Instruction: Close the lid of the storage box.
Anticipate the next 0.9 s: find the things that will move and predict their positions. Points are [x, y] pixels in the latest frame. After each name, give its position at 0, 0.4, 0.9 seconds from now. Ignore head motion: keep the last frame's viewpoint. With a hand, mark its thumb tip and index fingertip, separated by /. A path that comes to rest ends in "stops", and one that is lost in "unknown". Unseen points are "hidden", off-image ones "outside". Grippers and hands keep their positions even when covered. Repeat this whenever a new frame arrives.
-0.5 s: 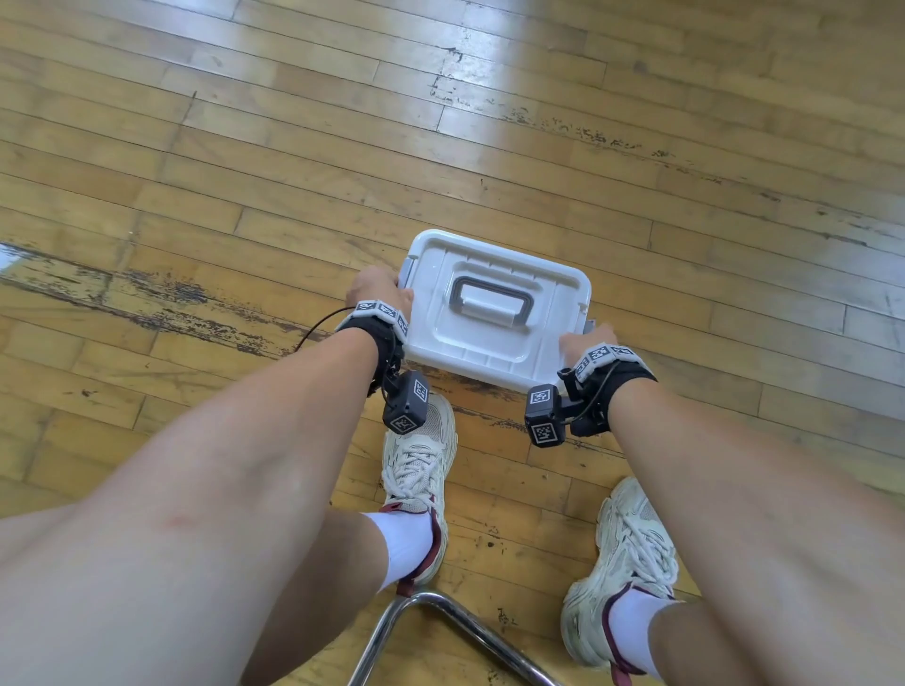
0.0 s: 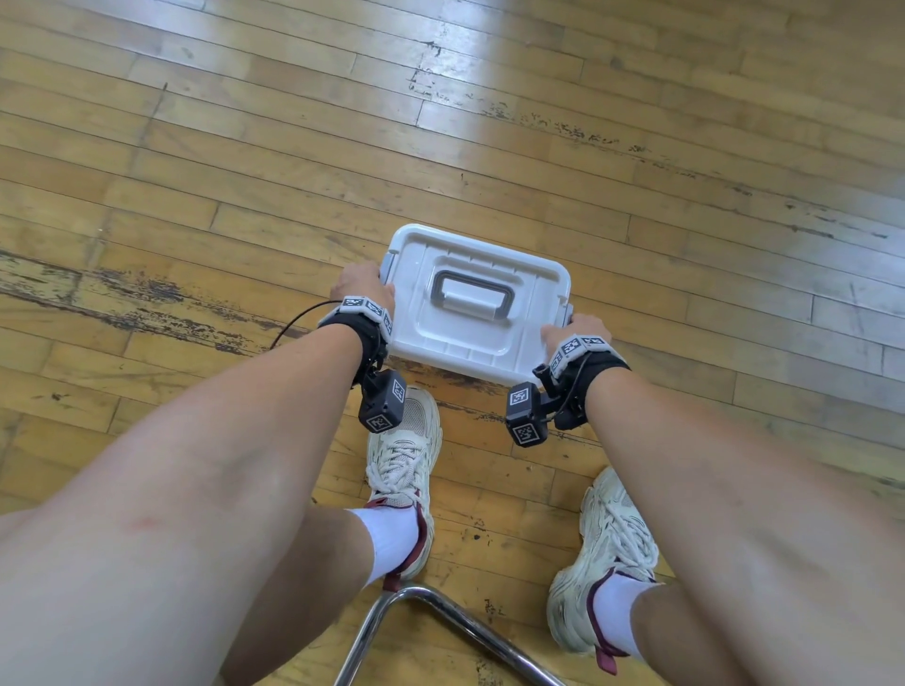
white lidded storage box with gray handle: [472, 303] [471, 302] [432, 298]
left hand: [388, 284]/[378, 290] [387, 286]/[377, 285] [365, 296]/[337, 274]
right hand: [551, 333]/[553, 340] [555, 334]/[552, 343] [508, 322]/[511, 320]

